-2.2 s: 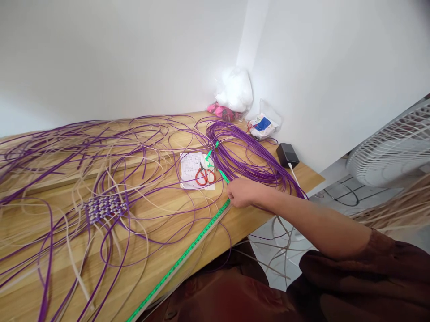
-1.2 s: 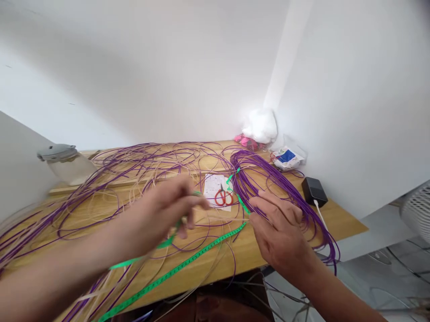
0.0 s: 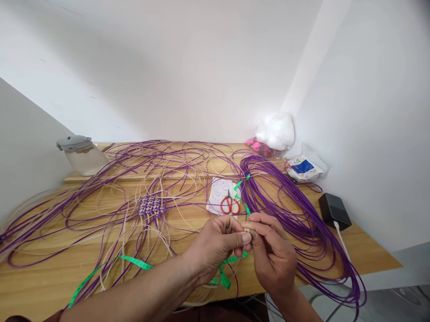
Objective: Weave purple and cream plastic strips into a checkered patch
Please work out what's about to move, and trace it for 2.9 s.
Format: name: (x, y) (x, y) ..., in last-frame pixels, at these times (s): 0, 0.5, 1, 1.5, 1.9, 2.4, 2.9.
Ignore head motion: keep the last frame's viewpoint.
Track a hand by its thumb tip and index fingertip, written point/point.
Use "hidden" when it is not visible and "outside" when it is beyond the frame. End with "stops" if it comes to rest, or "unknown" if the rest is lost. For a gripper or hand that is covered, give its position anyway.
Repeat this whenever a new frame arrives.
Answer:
green measuring tape: (223, 278) (229, 275) (229, 272) (223, 276) (216, 264) (217, 262) (211, 264)
bunch of cream plastic strips: (247, 233) (244, 228) (241, 223) (232, 222) (228, 216) (221, 205) (219, 202)
left hand: (256, 234)/(243, 236) (254, 227)/(245, 226) (249, 220)/(246, 226) (238, 214)/(236, 220) (232, 204)/(231, 208) (223, 186)/(222, 188) (220, 185)/(218, 179)
right hand: (254, 233)/(245, 225) (254, 234)/(244, 217) (249, 228)/(240, 209) (232, 228)/(230, 216) (230, 221)/(226, 227) (223, 213)/(216, 216) (220, 211)/(213, 214)

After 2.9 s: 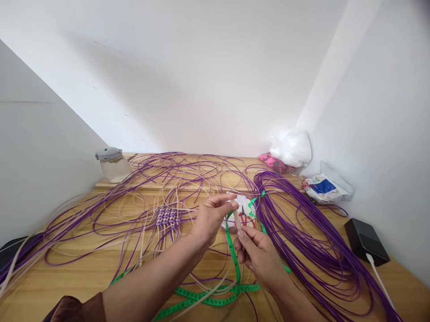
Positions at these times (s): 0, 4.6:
green measuring tape: (232, 288) (157, 258)
bunch of cream plastic strips: (237, 220) (112, 223)
left hand: (239, 203)/(237, 196) (118, 153)/(116, 149)
right hand: (238, 229)/(231, 232) (274, 210)/(261, 203)

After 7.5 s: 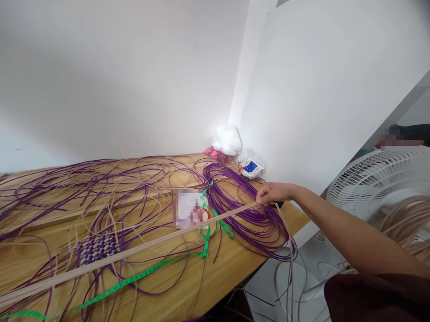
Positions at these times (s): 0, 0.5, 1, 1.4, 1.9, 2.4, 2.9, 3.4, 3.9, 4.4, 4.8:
green measuring tape: hidden hidden (161, 290) (161, 290) (161, 290) (161, 290) (161, 290) (161, 290) (161, 290) (109, 311) (177, 284)
bunch of cream plastic strips: (168, 236) (176, 240) (190, 228) (197, 231) (206, 229) (165, 254) (159, 261) (158, 262) (160, 261) (141, 268) (106, 293)
right hand: (258, 204)/(261, 208) (248, 206)/(251, 209) (200, 225)/(202, 232) (202, 231)/(206, 238) (240, 214)/(234, 215) (180, 249)/(185, 262) (183, 259)/(173, 258) (178, 262)/(179, 276) (180, 260)/(182, 273) (181, 257)/(185, 270) (178, 260)/(177, 273)

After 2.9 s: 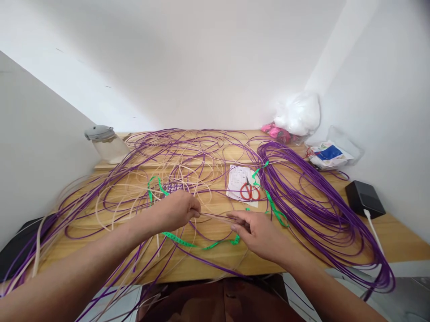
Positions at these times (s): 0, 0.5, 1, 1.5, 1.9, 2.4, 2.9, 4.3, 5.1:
green measuring tape: (210, 247) (210, 247) (210, 247) (184, 236) (227, 242) stops
bunch of cream plastic strips: (215, 217) (214, 218) (215, 217) (200, 216) (180, 223) (180, 225) (185, 213) (222, 231) (222, 227)
left hand: (197, 212)/(196, 222) (196, 214)/(195, 223) (197, 214)/(198, 221) (152, 160)/(146, 167) (222, 224)/(227, 225) (220, 224)/(227, 228) (217, 227)/(225, 217) (218, 229)/(220, 237) (204, 222)/(206, 229)
right hand: (235, 225)/(226, 220) (231, 225)/(230, 237) (232, 224)/(233, 235) (232, 222)/(234, 234) (229, 224)/(227, 233) (229, 225)/(227, 233) (228, 222)/(227, 228) (225, 225)/(227, 237) (254, 198)/(251, 198)

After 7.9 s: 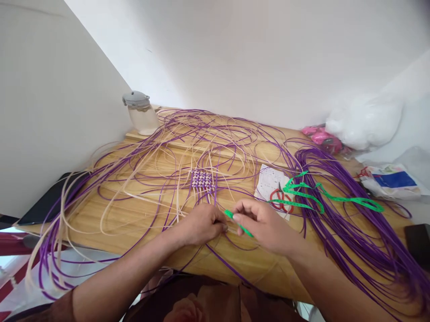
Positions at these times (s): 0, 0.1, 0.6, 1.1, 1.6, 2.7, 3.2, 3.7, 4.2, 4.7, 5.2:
green measuring tape: (306, 195) (308, 197) (319, 205) (313, 203) (317, 203) (325, 210) (332, 275) (357, 256) (303, 249) (304, 236) (328, 226)
bunch of cream plastic strips: (232, 234) (228, 233) (231, 235) (231, 235) (236, 234) (240, 235) (265, 232) (227, 221) (241, 225) (255, 221) (277, 214)
left hand: (224, 227)/(225, 236) (225, 228)/(226, 236) (232, 232)/(231, 240) (232, 232)/(232, 239) (235, 233)/(232, 240) (230, 224)/(228, 230) (203, 186)/(198, 192) (187, 202)/(183, 208) (189, 196)/(187, 204) (190, 195)/(187, 202) (195, 194)/(190, 201)
right hand: (234, 216)/(232, 220) (242, 237)/(240, 241) (241, 233)/(241, 240) (238, 232)/(240, 238) (238, 233)/(239, 237) (246, 244)/(239, 240) unknown

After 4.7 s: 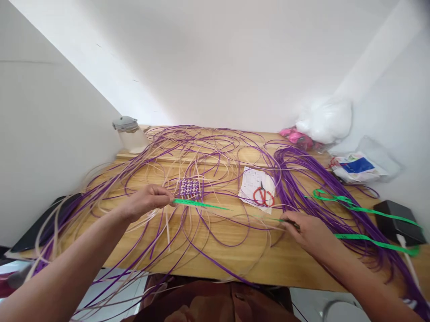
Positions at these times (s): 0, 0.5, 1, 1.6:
green measuring tape: (269, 219) (286, 209) (273, 196) (281, 198)
bunch of cream plastic strips: (235, 216) (255, 207) (273, 197) (273, 198)
left hand: (174, 200)/(173, 207) (180, 200)/(177, 207) (198, 195)/(197, 201) (193, 199)/(193, 199)
right hand: (286, 222)/(281, 222) (306, 213)/(298, 212) (313, 200)/(305, 196) (314, 199)/(307, 191)

